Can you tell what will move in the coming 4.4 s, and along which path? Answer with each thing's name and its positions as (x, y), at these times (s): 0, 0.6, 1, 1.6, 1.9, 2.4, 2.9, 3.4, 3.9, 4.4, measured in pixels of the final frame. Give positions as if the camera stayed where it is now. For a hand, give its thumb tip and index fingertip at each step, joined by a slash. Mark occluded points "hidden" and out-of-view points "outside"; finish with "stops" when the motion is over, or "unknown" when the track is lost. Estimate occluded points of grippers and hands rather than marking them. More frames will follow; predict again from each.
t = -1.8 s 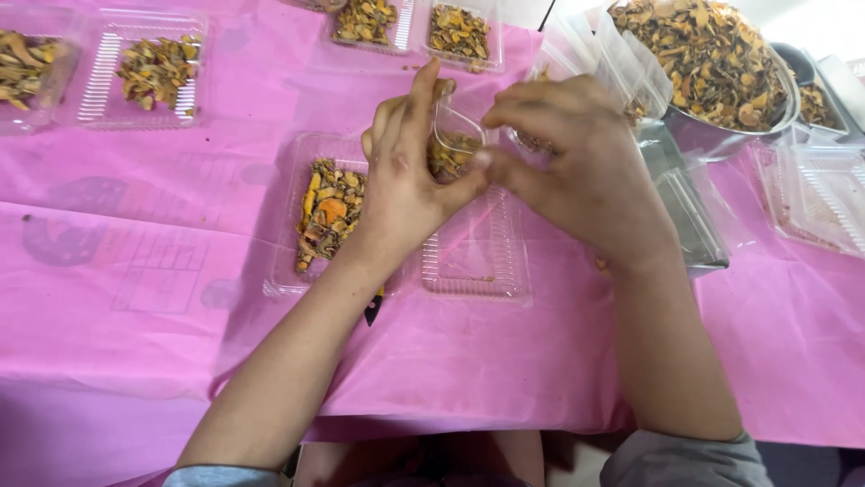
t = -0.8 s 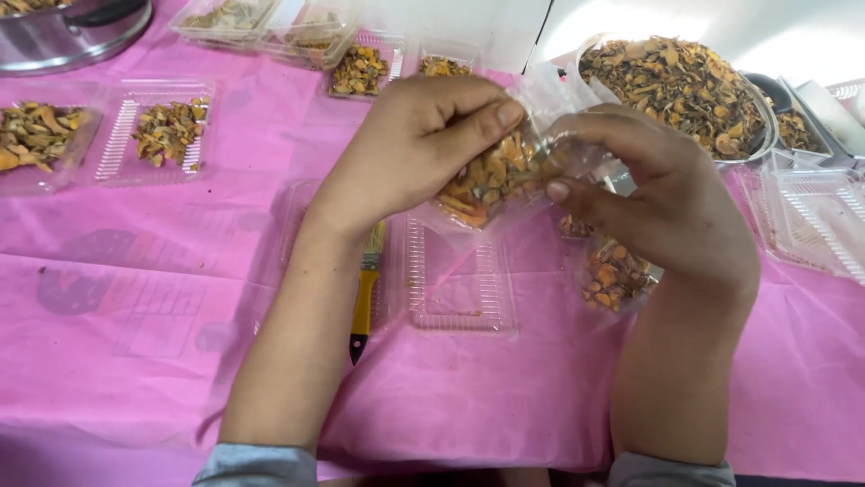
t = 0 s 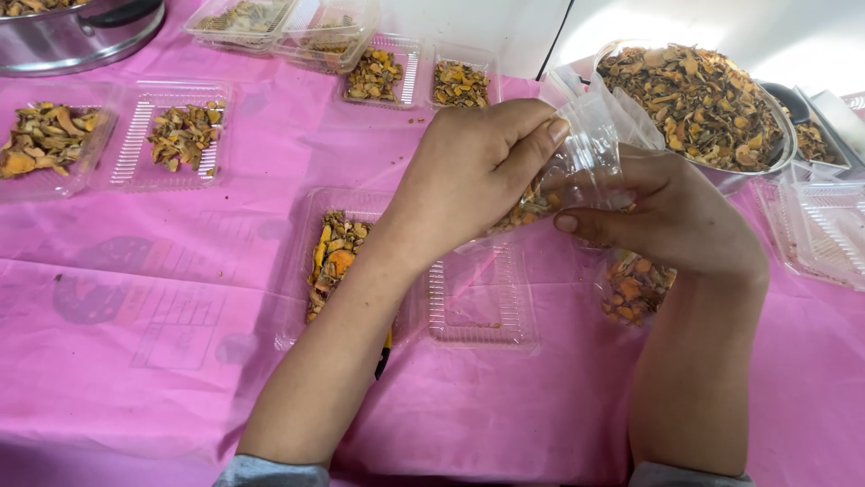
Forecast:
clear zip bag of dried slices: (547, 183) (579, 177) (577, 209) (578, 200) (579, 194) (581, 206) (588, 206) (584, 223) (593, 239) (574, 208)
left hand: (558, 127)/(512, 163) (580, 119)/(587, 121) (601, 149)/(615, 137) (604, 152)/(606, 132) (583, 133)/(558, 145) (588, 143)/(564, 168) (571, 133)/(532, 154) (521, 120)/(506, 76) (486, 101)/(495, 94) (432, 103)/(423, 103)
right hand: (566, 227)/(549, 189) (647, 117)/(647, 122) (642, 136)/(641, 139) (633, 142)/(643, 123) (648, 141)/(651, 115) (623, 146)/(637, 132) (641, 141)/(641, 131) (628, 197)/(621, 201) (596, 205)/(618, 203) (583, 166)/(603, 160)

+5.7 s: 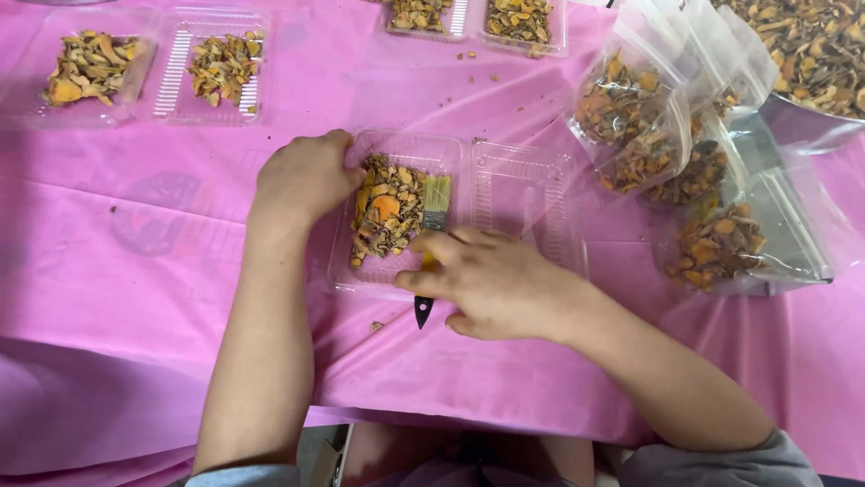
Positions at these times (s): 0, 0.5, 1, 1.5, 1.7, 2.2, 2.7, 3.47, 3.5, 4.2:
open clear clamshell container with dried slices: (466, 216) (451, 191) (461, 209) (472, 216) (471, 220) (474, 221) (466, 227) (463, 229) (464, 228) (464, 220)
yellow paintbrush with black tip: (431, 243) (528, 186) (624, 157) (571, 81) (529, 126) (537, 101) (561, 84) (570, 75) (573, 65) (567, 162)
left hand: (359, 180)/(345, 152) (332, 187)/(326, 129) (401, 169)/(377, 142) (383, 181)/(418, 144) (380, 187)/(422, 146) (380, 189)/(422, 147) (373, 190)/(417, 150) (369, 187)/(417, 150) stops
right hand: (452, 322)/(404, 281) (548, 199)/(525, 160) (623, 148)/(617, 124) (597, 62)/(608, 60) (563, 92)/(561, 89) (540, 106)/(542, 95) (559, 90)/(565, 79) (558, 95)/(560, 90) (562, 89)/(564, 82) (555, 116)/(561, 133)

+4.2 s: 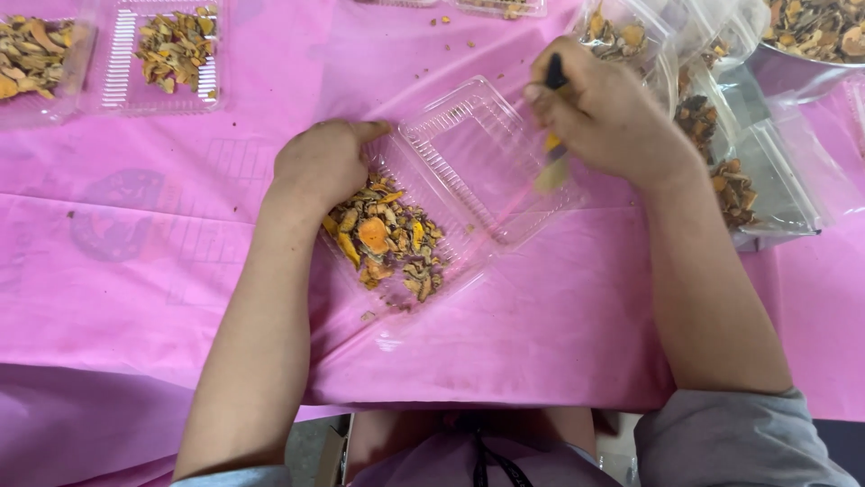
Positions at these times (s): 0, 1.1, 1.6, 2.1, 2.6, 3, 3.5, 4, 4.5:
yellow paintbrush with black tip: (554, 133) (567, 135) (542, 95) (480, 113) (511, 79) (527, 65) (520, 91) (553, 156) (567, 122)
right hand: (536, 84)/(544, 102) (552, 79)/(562, 86) (579, 42)/(575, 41) (499, 89)/(504, 86) (499, 95)/(505, 99) (512, 87)/(523, 83) (541, 58)/(548, 55) (534, 114)/(551, 127) (549, 66)/(566, 78)

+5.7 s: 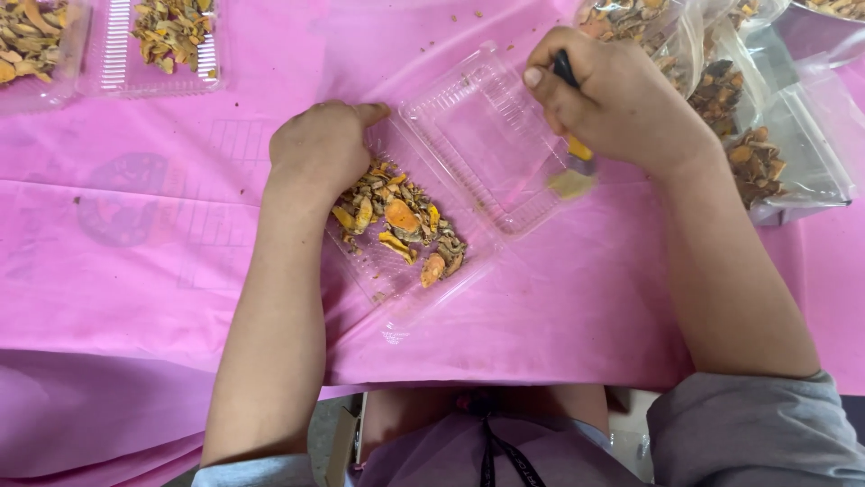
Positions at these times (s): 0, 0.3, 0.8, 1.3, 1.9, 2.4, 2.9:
open clear clamshell container with dried slices: (451, 183) (449, 182) (450, 185) (452, 184) (451, 201) (458, 187) (451, 185)
yellow paintbrush with black tip: (574, 135) (542, 137) (526, 159) (550, 99) (477, 94) (516, 44) (499, 66)
left hand: (341, 149)/(386, 107) (343, 150)/(385, 108) (341, 154)/(387, 110) (340, 153)/(390, 108) (352, 163)/(404, 123) (345, 157)/(397, 112) (346, 150)/(391, 111)
right hand: (530, 75)/(536, 86) (545, 62)/(548, 59) (490, 87)/(497, 98) (528, 38)/(534, 41) (495, 57)/(501, 35) (520, 61)/(497, 68) (502, 50)/(509, 34)

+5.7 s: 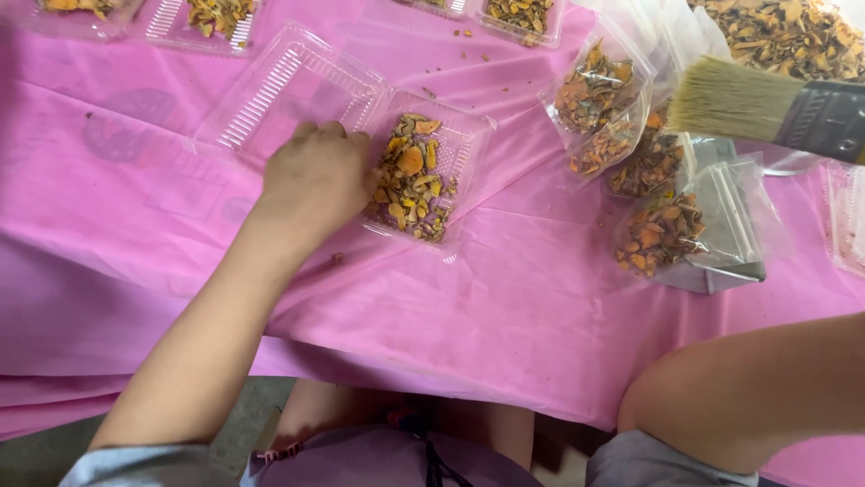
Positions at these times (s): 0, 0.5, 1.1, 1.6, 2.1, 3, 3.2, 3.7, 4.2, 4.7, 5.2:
open clear clamshell container with dried slices: (368, 138) (403, 171) (403, 163) stops
yellow paintbrush with black tip: hidden hidden (656, 80) (517, 97) (584, 164) (520, 156) (514, 162) (517, 150) (542, 159) (542, 159) (525, 165)
large round orange slice: (409, 160) (438, 148) (479, 132) (472, 93) (483, 94) (468, 110) (461, 90) (467, 106) (461, 102) hidden hidden
left hand: (369, 181)/(352, 161) (450, 180)/(445, 167) (466, 124)/(466, 152) (461, 90)/(467, 109) (461, 97)/(470, 108) (464, 110)/(476, 92) (452, 88)/(467, 81) (461, 99)/(477, 90) (455, 92)/(469, 103) (423, 129)/(419, 129) (454, 151)/(455, 141)

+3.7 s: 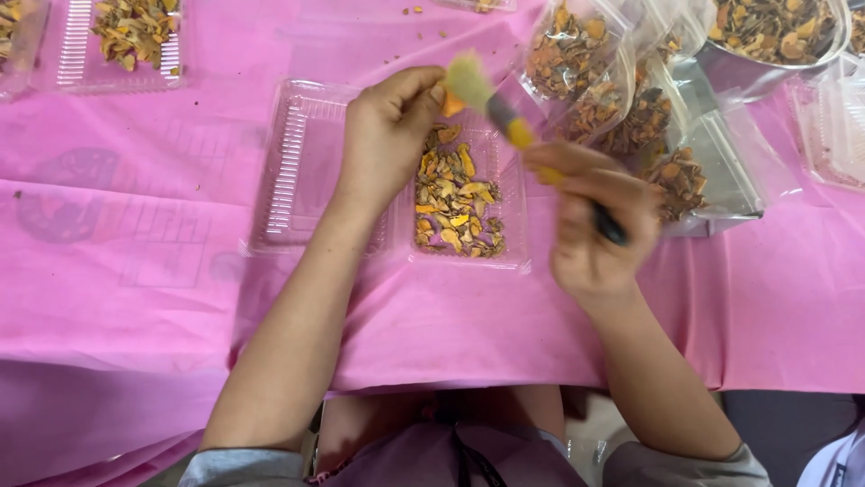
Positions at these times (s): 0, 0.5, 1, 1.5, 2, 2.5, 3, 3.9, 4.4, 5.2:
yellow paintbrush with black tip: (532, 149) (565, 156) (558, 151) (542, 162) (592, 156) (538, 194) (523, 161) (537, 168) (517, 197) (518, 191)
large round orange slice: (453, 99) (446, 96) hidden hidden hidden hidden hidden (354, 160) hidden hidden
thin yellow dried slice: hidden hidden hidden (448, 134) (453, 101) (449, 92) (455, 99) (348, 142) hidden hidden
small pale yellow dried slice: hidden hidden hidden hidden hidden hidden hidden hidden (451, 128) (436, 76)
left hand: (443, 91)/(459, 79) (436, 85)/(454, 94) (404, 128)/(398, 127) (439, 144)/(437, 132) (452, 113)/(453, 97) (445, 107)/(443, 87) (457, 106)/(465, 96) (444, 198)/(435, 189) (435, 124)/(442, 129) (431, 80)/(443, 81)
right hand: (567, 202)/(570, 185) (627, 185)/(619, 171) (593, 174)/(588, 160) (568, 191)/(564, 178) (653, 206)/(647, 188) (579, 182)/(558, 185) (559, 183)/(552, 171) (570, 189)/(561, 184) (545, 209)/(538, 206) (551, 229)/(545, 219)

